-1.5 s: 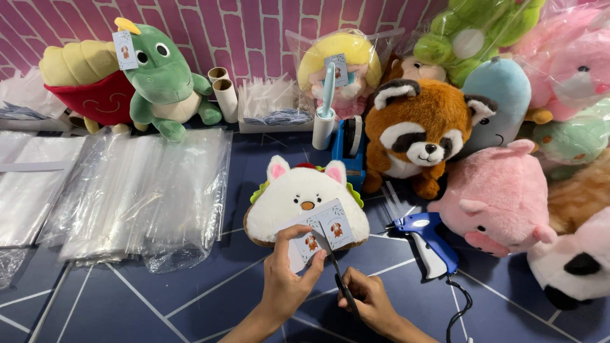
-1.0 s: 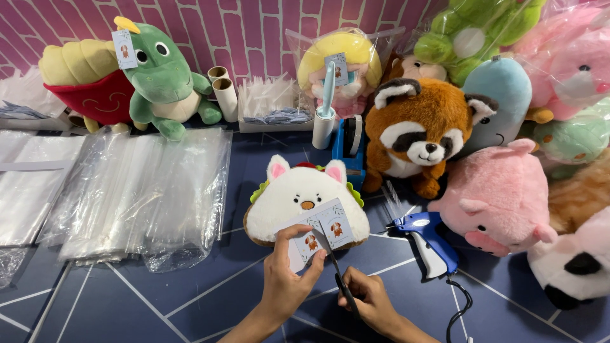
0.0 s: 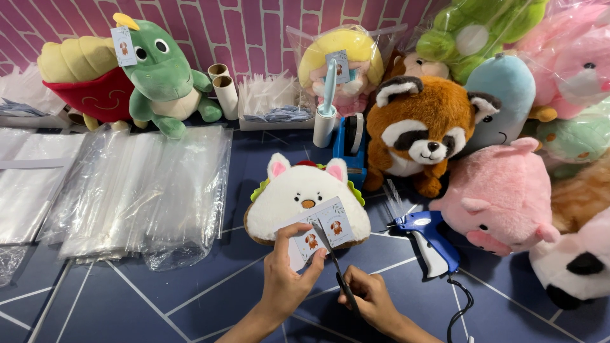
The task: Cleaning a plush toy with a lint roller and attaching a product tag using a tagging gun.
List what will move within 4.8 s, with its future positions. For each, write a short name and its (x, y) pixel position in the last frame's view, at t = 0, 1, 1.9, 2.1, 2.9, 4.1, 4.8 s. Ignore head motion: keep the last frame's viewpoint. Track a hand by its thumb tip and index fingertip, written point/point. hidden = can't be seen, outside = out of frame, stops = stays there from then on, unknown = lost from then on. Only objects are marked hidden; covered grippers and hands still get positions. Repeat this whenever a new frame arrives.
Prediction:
printed tag sheet: (315, 232) (315, 233) (330, 250) stops
left hand: (323, 252)/(308, 230) (323, 253)/(308, 231) (339, 270)/(326, 245) stops
right hand: (334, 295)/(347, 296) (333, 295)/(349, 295) (351, 302)/(346, 295) stops

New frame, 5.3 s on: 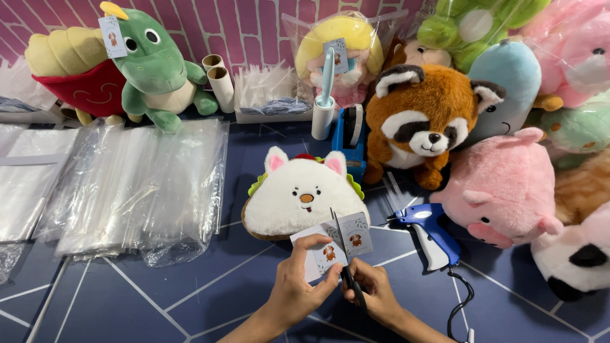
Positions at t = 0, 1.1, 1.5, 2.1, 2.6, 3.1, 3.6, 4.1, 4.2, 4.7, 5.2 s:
black-handled scissors: (347, 265) (345, 264) (345, 264) (345, 264) (344, 264) (344, 262) (338, 260) (403, 226) (409, 223) (408, 223) (403, 228)
printed tag sheet: (331, 246) (330, 246) (329, 246) (329, 245) (329, 244) (328, 241) (294, 211) (300, 211) (308, 221) (340, 252) (337, 243)
left hand: (337, 267)/(328, 242) (336, 267)/(327, 240) (337, 266)/(326, 240) (336, 266)/(325, 240) (336, 265)/(325, 240) (331, 260)/(325, 238) (297, 234)/(267, 207) (297, 231)/(269, 193) (307, 237)/(281, 193) (331, 263)/(316, 209) (328, 253)/(309, 199)
right hand: (347, 294)/(353, 287) (344, 289)/(353, 287) (343, 289)/(354, 287) (342, 288)/(353, 287) (342, 286)/(353, 287) (340, 290)/(349, 286) (339, 295)/(350, 287) (395, 257)/(372, 240) (399, 248)/(378, 232) (384, 248)/(375, 239) (374, 250)/(373, 254)

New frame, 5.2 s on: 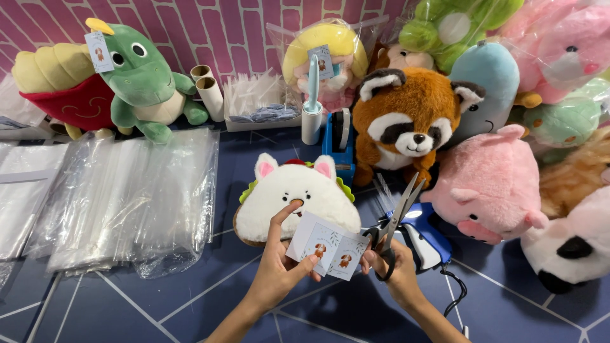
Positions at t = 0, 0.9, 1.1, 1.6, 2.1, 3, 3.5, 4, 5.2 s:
black-handled scissors: (392, 229) (383, 228) (384, 224) (377, 211) (371, 209) (336, 244) (335, 245) (338, 240) (343, 243)
printed tag sheet: (327, 247) (332, 240) (334, 232) (330, 202) (316, 177) (282, 164) (289, 166) (299, 174) (311, 181)
left hand: (317, 257)/(298, 204) (321, 252)/(302, 212) (319, 242)/(309, 225) (330, 229)/(328, 223) (316, 197)/(322, 195) (302, 198)/(290, 182) (308, 202)/(297, 182) (320, 212)/(309, 193) (332, 224)/(318, 201)
right hand: (364, 252)/(364, 256) (360, 252)/(368, 256) (358, 247)/(359, 244) (347, 229)/(344, 223) (351, 233)/(348, 234) (332, 274)/(338, 271) (332, 273)/(338, 272) (334, 271)/(334, 269) (344, 277)/(327, 258)

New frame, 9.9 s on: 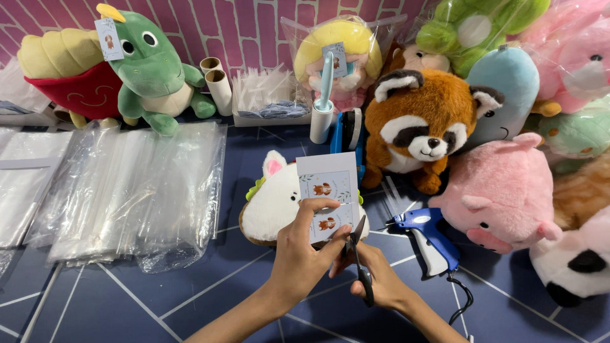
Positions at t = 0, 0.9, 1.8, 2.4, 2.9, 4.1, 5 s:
right hand: (356, 289)/(328, 255) (357, 287)/(338, 265) (357, 287)/(343, 270) (357, 287)/(344, 272) stops

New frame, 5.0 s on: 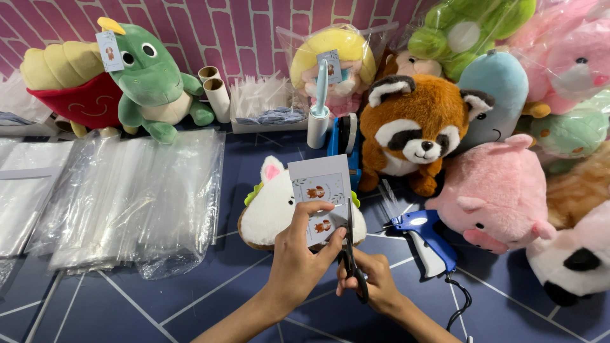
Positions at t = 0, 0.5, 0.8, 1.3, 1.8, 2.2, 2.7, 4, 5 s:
black-handled scissors: (349, 246) (349, 246) (348, 246) (348, 245) (348, 245) (348, 245) (348, 245) (351, 242) (402, 254)
printed tag sheet: (319, 187) (319, 188) (319, 187) (319, 187) (319, 187) (320, 188) (320, 187) (319, 176) (298, 161)
small cut-out product tag: hidden hidden hidden hidden hidden hidden hidden (304, 208) (288, 190)
left hand: (340, 232)/(331, 211) (342, 232)/(330, 212) (341, 232)/(330, 213) (342, 232)/(330, 213) (342, 233)/(330, 214) (342, 233)/(330, 213) (342, 233)/(329, 214) (315, 205)/(308, 199) (295, 187)/(292, 181)
right hand: (348, 282)/(342, 278) (348, 281)/(341, 276) (348, 282)/(337, 272) (344, 278)/(337, 274) (345, 279)/(339, 275) (346, 279)/(342, 280) (344, 277)/(344, 280) (341, 269)/(348, 275) (408, 278)/(425, 294)

